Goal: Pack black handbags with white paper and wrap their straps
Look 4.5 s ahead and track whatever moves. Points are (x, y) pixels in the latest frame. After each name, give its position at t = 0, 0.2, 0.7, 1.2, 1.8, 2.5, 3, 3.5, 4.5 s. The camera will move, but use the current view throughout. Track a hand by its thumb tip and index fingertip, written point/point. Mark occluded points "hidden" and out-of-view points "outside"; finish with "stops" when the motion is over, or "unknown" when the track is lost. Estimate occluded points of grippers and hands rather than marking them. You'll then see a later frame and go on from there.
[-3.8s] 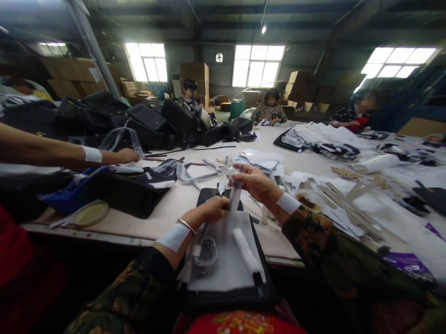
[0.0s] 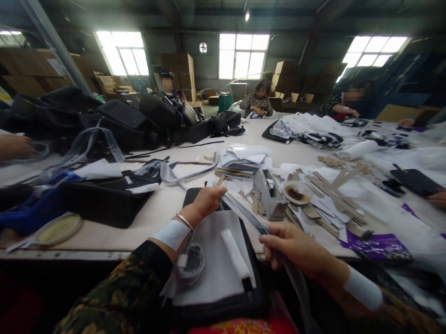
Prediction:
black strap in translucent sleeve: (256, 225) (280, 249) (266, 242) (249, 227) (246, 231) (250, 238) hidden hidden (252, 223)
left hand: (219, 198)/(228, 194) (214, 191)/(220, 191) (237, 196)/(238, 213) (231, 179)/(238, 189) (261, 238)/(270, 242) (230, 181)/(236, 183) unknown
right hand: (258, 238)/(266, 249) (320, 302)/(323, 318) (254, 216)/(250, 224) (260, 260)/(261, 271) (249, 253)/(248, 276) (267, 271)/(269, 291) unknown

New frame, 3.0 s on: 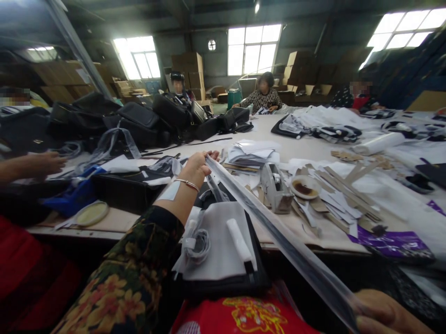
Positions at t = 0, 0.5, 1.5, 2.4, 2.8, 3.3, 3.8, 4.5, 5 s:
black strap in translucent sleeve: hidden hidden (252, 209) (235, 198) (234, 201) (235, 205) stops

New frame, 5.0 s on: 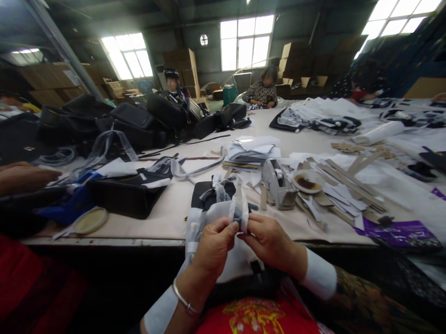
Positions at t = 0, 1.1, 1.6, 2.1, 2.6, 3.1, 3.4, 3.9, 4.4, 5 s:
black strap in translucent sleeve: (238, 208) (238, 205) (235, 207) (236, 214) (233, 219) (226, 215) (229, 219) (225, 216) stops
left hand: (241, 224)/(239, 231) (246, 246)/(257, 248) (239, 230)/(235, 237) (242, 243)/(243, 245) (239, 239)/(244, 246) (231, 221)/(225, 228) (235, 231)/(228, 242) (230, 222)/(231, 234) (221, 216)/(229, 219) (223, 219)/(228, 220)
right hand: (242, 233)/(244, 239) (244, 227)/(251, 238) (240, 241)/(242, 248) unknown

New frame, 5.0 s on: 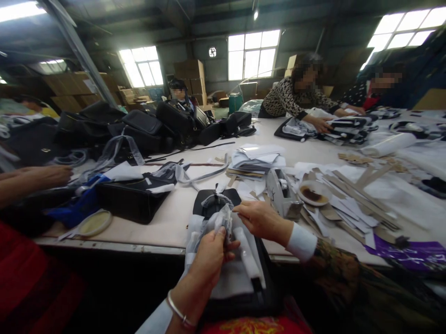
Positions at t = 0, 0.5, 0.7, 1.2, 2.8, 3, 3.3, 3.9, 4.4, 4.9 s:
black strap in translucent sleeve: (225, 225) (223, 228) (225, 225) (215, 225) (219, 234) (221, 241) (222, 238) (219, 230) (232, 230) (232, 228)
short strap wrapped in white paper: (247, 252) (247, 252) (247, 254) (242, 250) (230, 250) (231, 257) (231, 253) (228, 251) (246, 249) (245, 249)
left hand: (226, 229)/(230, 231) (227, 232)/(230, 233) (230, 231)/(232, 236) (222, 228)/(223, 234) (231, 253)/(234, 247) (232, 255)/(230, 250) (229, 256)/(228, 247) (229, 250)/(228, 250) (246, 247)/(242, 252) (245, 248)/(240, 253)
right hand: (240, 220)/(233, 219) (241, 214)/(239, 216) (247, 242)/(248, 243) (242, 272)/(242, 271) unknown

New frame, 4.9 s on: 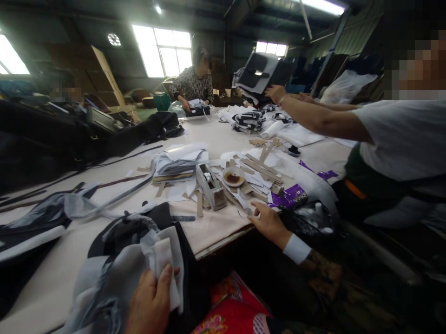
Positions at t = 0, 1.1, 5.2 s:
black strap in translucent sleeve: (153, 250) (151, 250) (130, 258)
short strap wrapped in white paper: (166, 269) (164, 270) (144, 282)
left hand: (169, 266)/(171, 272) (168, 266)/(170, 270) (144, 278)/(153, 276)
right hand: (250, 215)/(250, 204) (250, 214)/(250, 210) (228, 250)/(219, 232)

